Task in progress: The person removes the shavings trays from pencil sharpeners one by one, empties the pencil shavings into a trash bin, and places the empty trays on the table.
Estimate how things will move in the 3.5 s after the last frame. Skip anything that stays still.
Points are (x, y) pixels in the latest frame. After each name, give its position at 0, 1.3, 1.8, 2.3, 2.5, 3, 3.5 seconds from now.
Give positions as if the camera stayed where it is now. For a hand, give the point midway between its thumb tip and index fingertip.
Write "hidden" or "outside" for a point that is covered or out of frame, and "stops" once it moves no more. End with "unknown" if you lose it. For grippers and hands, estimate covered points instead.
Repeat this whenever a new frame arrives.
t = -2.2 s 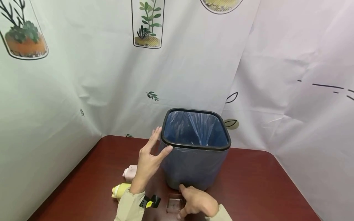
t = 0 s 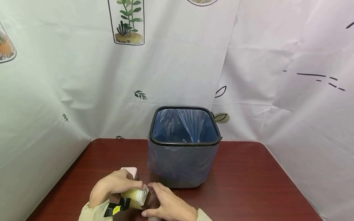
yellow pencil sharpener: (134, 196) (142, 186) (140, 188) (139, 190) (139, 190) (130, 189) (125, 192)
translucent yellow shavings tray: (146, 200) (152, 194) stops
left hand: (134, 190) (145, 184) (142, 185) (140, 186) (140, 188) (130, 186) (124, 190)
right hand: (141, 201) (144, 195) (143, 199) (143, 201) (144, 202) (149, 197) (151, 198)

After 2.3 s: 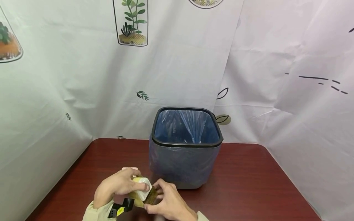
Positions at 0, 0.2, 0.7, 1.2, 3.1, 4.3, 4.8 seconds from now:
yellow pencil sharpener: (141, 189) (140, 189) (132, 188) (128, 192) (127, 201) (125, 205) (113, 203)
translucent yellow shavings tray: (151, 196) (151, 197) (149, 195) (151, 194) (167, 190) (188, 182) (194, 181)
left hand: (141, 186) (141, 187) (131, 185) (126, 189) (123, 196) (123, 191) (123, 182)
right hand: (144, 201) (145, 202) (150, 197) (152, 197) (171, 191) (192, 183) (198, 182)

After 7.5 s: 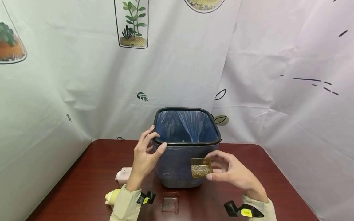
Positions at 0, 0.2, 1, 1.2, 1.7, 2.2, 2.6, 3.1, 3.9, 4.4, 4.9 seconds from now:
translucent yellow shavings tray: (201, 168) (201, 167) (200, 162) (200, 160) (199, 154) (198, 146) (199, 141) (197, 134) (197, 130) (194, 130) (194, 128)
right hand: (206, 170) (206, 169) (206, 164) (205, 163) (205, 157) (203, 149) (204, 142) (202, 136) (199, 131) (195, 131) (194, 129)

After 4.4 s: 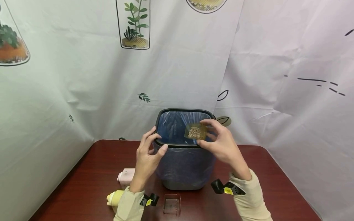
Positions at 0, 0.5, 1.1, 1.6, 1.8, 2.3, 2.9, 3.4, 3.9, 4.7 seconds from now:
right hand: (197, 133) (195, 131) (194, 131) (194, 132) (193, 132) (191, 132) (189, 135) (190, 135) (194, 131) (199, 130)

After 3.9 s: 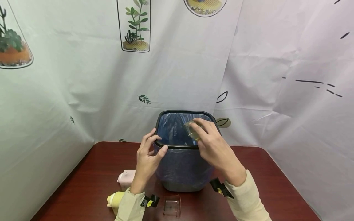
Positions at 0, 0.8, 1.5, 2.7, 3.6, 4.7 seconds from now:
translucent yellow shavings tray: (194, 131) (195, 130) (198, 134) (202, 148) (203, 158) (198, 171)
right hand: (193, 132) (198, 131) (202, 134) (207, 149) (209, 159) (203, 173)

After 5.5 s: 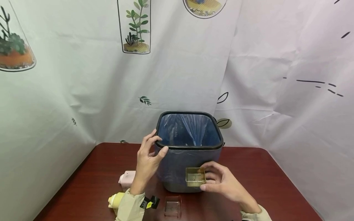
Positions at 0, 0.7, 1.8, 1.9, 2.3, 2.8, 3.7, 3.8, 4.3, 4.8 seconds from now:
translucent yellow shavings tray: (196, 177) (194, 182) (193, 196) (193, 197) (195, 201) (195, 206) (194, 207) stops
right hand: (200, 179) (199, 184) (197, 198) (197, 199) (198, 204) (199, 207) (198, 208) (198, 209) (197, 213) unknown

